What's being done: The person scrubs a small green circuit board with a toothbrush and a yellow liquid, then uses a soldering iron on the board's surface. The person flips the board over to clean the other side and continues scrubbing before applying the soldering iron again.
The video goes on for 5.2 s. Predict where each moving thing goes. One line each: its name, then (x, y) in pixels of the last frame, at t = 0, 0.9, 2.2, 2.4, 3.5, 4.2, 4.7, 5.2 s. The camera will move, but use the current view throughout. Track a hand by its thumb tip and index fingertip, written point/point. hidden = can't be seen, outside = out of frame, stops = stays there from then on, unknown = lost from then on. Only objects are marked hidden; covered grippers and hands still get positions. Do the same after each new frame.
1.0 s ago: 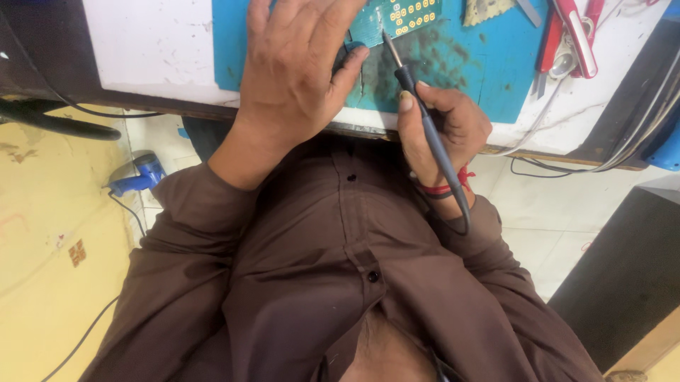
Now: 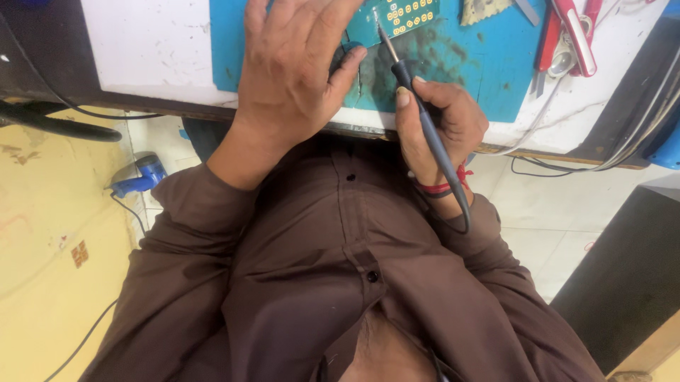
soldering iron with dark gray handle: (420, 107) (421, 105) (420, 105) (420, 104) (421, 103) (411, 106) (410, 106) (403, 107)
right hand: (405, 91)/(419, 86) (406, 90)/(420, 82) (406, 88)/(419, 81) (406, 88)/(419, 81) (405, 86)/(417, 80) (394, 91)/(411, 84) (395, 91)/(412, 84) (385, 94)/(400, 87)

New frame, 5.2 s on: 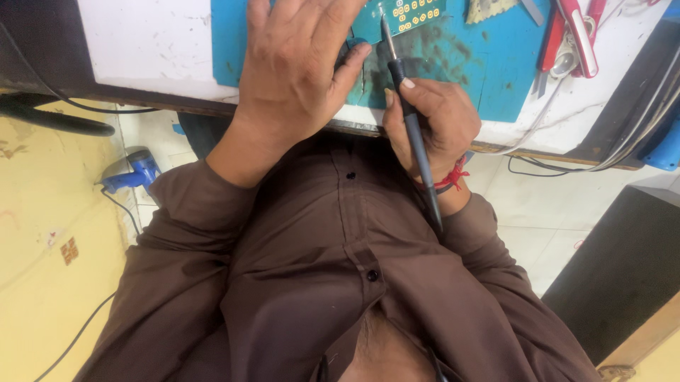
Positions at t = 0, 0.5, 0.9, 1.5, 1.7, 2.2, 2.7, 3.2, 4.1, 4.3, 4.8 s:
soldering iron with dark gray handle: (408, 106) (459, 111) (503, 140) (438, 117) (429, 112) (422, 109) (422, 109) (420, 109) (424, 108) stops
left hand: (354, 50)/outside (357, 47)/outside (352, 47)/outside (352, 55)/(359, 4) (356, 51)/(359, 4) (358, 47)/outside stops
right hand: (390, 93)/(406, 87) (447, 94)/(465, 87) (491, 113)/(491, 120) (420, 100)/(438, 92) (410, 86)/(427, 83) (405, 93)/(425, 88) (405, 91)/(422, 87) (404, 93)/(420, 87) (407, 89)/(424, 87) (408, 89)/(425, 86) (412, 85)/(426, 84)

